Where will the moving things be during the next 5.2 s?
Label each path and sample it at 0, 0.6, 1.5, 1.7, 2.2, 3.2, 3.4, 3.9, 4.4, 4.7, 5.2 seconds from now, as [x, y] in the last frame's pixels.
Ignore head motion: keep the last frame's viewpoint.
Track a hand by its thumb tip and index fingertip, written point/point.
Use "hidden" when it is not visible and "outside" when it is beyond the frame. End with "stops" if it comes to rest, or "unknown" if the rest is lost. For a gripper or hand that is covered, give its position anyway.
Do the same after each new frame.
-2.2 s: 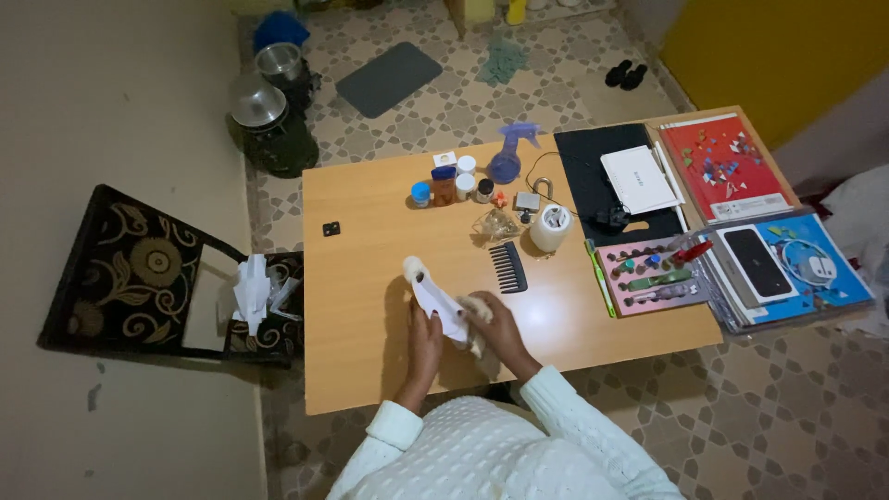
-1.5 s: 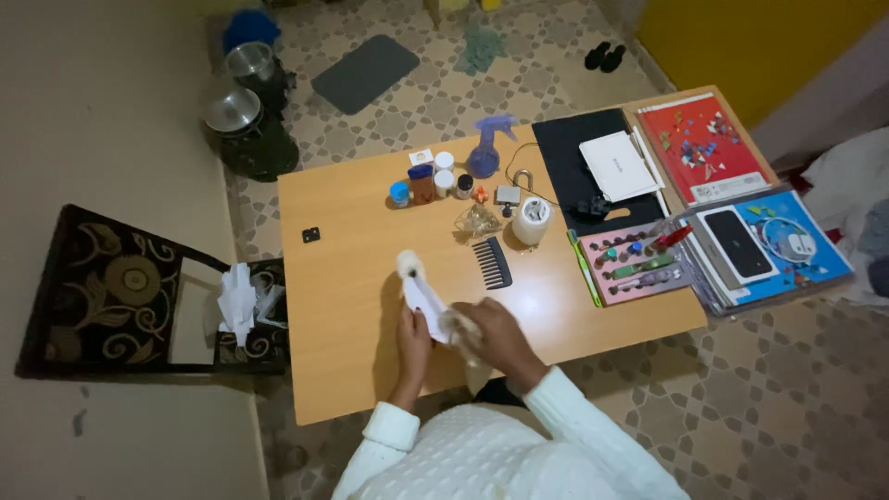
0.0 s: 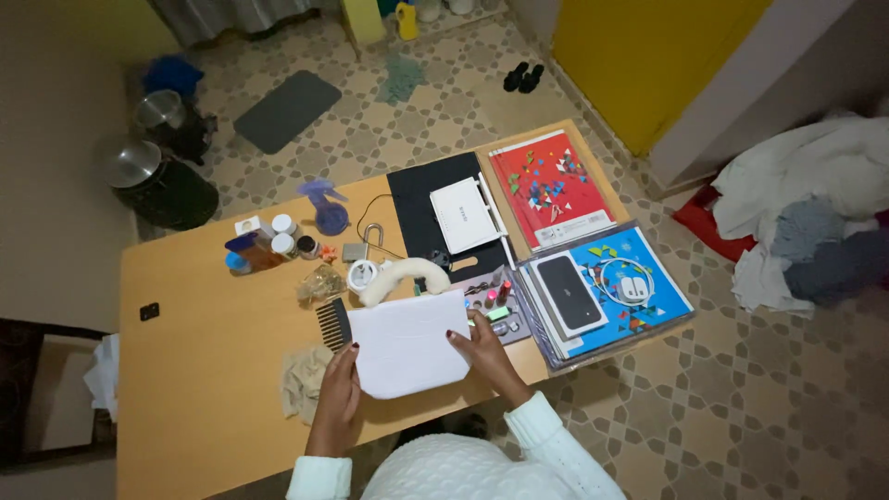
white handbag with fluffy handle: [410, 342] [405, 342] [563, 218] [566, 204] [568, 206] [582, 195] stops
beige cloth: [307, 382] [307, 382] [307, 382] [307, 382] [307, 382] [307, 382] [307, 382] [307, 382] [307, 382] [307, 382] [340, 377]
left hand: [353, 345]/[369, 338] [350, 301]/[371, 295] [543, 232]/[528, 210] [556, 221]/[538, 192] [558, 232]/[539, 204] [564, 247]/[549, 234] [568, 246]/[555, 227] [469, 278]/[465, 269] [347, 395]/[344, 383] [310, 430]/[308, 417] [295, 404]/[291, 393]
right hand: [449, 336]/[454, 318] [448, 312]/[453, 292] [618, 216]/[614, 208] [616, 203]/[614, 195] [588, 221]/[607, 182] [578, 231]/[582, 194] [578, 222]/[584, 194] [524, 261]/[514, 242] [399, 377]/[392, 360] [361, 401]/[359, 383] [351, 356]/[346, 339]

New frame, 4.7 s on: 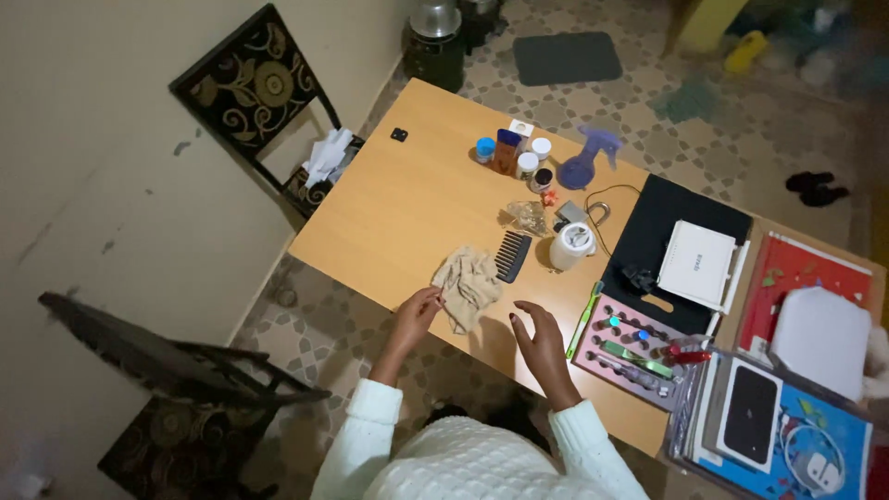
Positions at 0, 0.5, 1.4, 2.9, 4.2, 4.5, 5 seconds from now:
beige cloth: [467, 285] [476, 285] [465, 252] [445, 241] stops
left hand: [439, 300]/[442, 290] [439, 273]/[440, 263] [428, 237]/[436, 231] [404, 229]/[411, 218] stops
right hand: [511, 317]/[517, 304] [509, 278]/[515, 263] [445, 240]/[461, 218] [425, 229]/[443, 215] [473, 242]/[483, 233] [465, 233]/[474, 221] [419, 242]/[435, 219]

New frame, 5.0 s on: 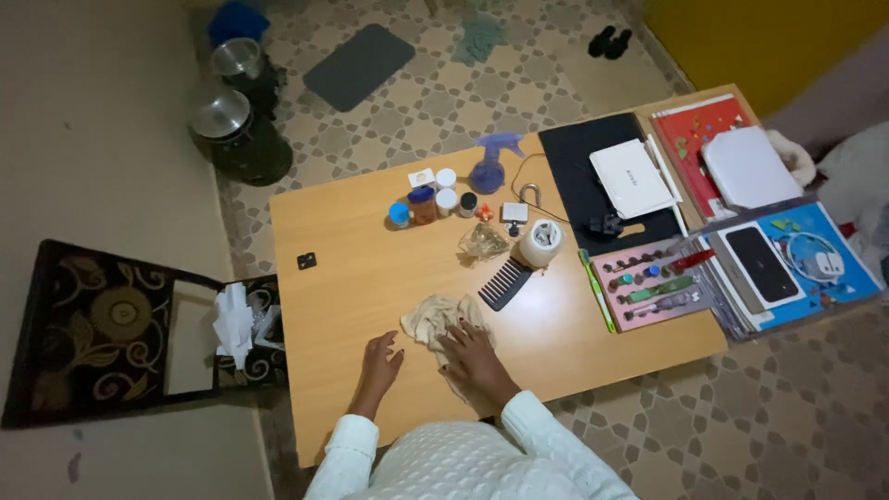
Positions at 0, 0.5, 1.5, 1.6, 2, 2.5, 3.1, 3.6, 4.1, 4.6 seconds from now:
beige cloth: [444, 331] [450, 341] [435, 340] [436, 337] [447, 345] [461, 332] [507, 307] [517, 302] stops
black wide-tooth comb: [504, 283] [506, 286] [501, 324] [504, 325] [542, 312] [654, 253] [659, 208] [690, 189] [710, 182] [715, 189]
left hand: [404, 350]/[397, 329] [402, 353]/[394, 333] [412, 343]/[400, 324] [414, 340]/[402, 322] [425, 321]/[411, 305] [444, 325]/[429, 318] [479, 296]/[464, 287] [471, 287]/[459, 278] stops
right hand: [446, 367]/[441, 335] [509, 307]/[501, 280] [515, 323]/[512, 323] [521, 325]/[515, 324] [555, 310]/[549, 309] [648, 247]/[641, 248] [644, 211]/[639, 211] [641, 211]/[639, 202] [629, 212]/[627, 200] [625, 214]/[625, 209]

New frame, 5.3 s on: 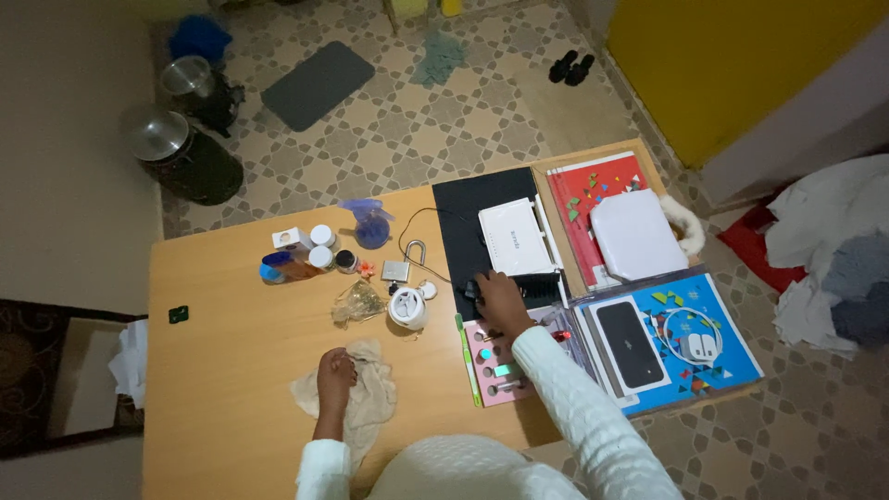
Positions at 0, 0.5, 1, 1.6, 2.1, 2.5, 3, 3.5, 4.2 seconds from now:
black power adapter with cable: [476, 290] [464, 288] [414, 322] [412, 349] [400, 344] [391, 312] [401, 299] [419, 312] [415, 351]
left hand: [348, 354]/[344, 345] [399, 315]/[389, 288] [424, 330]/[409, 293] [418, 363]/[415, 313] [409, 360]/[404, 308] [404, 324]/[386, 286] [384, 299]/[382, 282] [409, 321]/[404, 291] [420, 369]/[422, 327]
right hand: [479, 305]/[474, 273] [461, 311]/[471, 270] [454, 326]/[455, 288] [431, 315]/[417, 310] [446, 302]/[446, 301] [405, 326]/[394, 331] [402, 356]/[396, 359] [414, 350]/[419, 364] [439, 313]/[443, 301]

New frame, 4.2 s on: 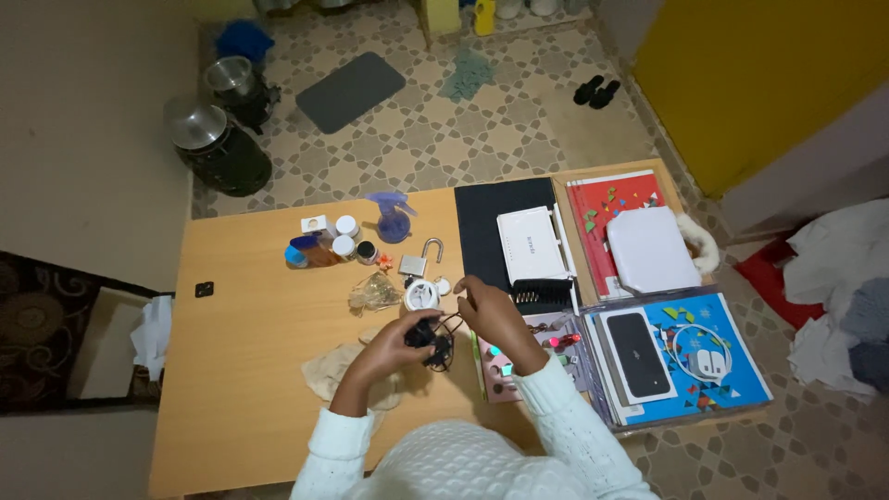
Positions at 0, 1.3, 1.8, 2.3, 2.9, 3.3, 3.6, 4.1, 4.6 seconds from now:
black power adapter with cable: [429, 339] [436, 351] [422, 332] [425, 307] [472, 291] [481, 281] [487, 289] stops
left hand: [434, 353]/[439, 314] [435, 355]/[443, 331] [427, 337]/[429, 315] [414, 312]/[413, 292] [461, 289]/[462, 277] [481, 294]/[466, 276] [477, 292]/[464, 277] [468, 301]/[461, 283] [445, 325]/[452, 323]
right hand: [457, 300]/[462, 290] [467, 331]/[464, 329] [440, 332]/[435, 320] [434, 329]/[443, 308] [479, 300]/[474, 269] [485, 301]/[485, 262] [496, 304]/[500, 272] [504, 306]/[505, 288] [485, 324]/[481, 312]

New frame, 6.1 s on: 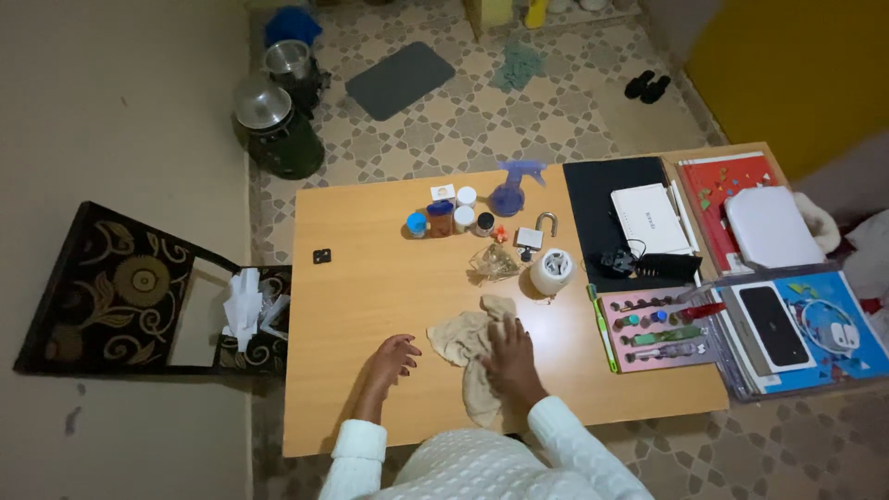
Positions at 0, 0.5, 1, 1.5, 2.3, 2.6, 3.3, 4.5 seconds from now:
beige cloth: [479, 350] [506, 339] [511, 337] [504, 335] [421, 344] [422, 287] [380, 352] [350, 377]
left hand: [406, 342]/[413, 338] [402, 348]/[409, 344] [406, 337]/[412, 335] [386, 333]/[394, 331] [311, 337]/[289, 318] [320, 338]/[298, 313] [306, 333]/[292, 316] [299, 342]/[276, 327]
right hand: [482, 356]/[491, 318] [513, 343]/[516, 312] [501, 343]/[496, 319] [484, 355]/[475, 325] [375, 364]/[371, 334] [373, 276]/[392, 249] [344, 374]/[331, 347] [310, 419]/[288, 401]

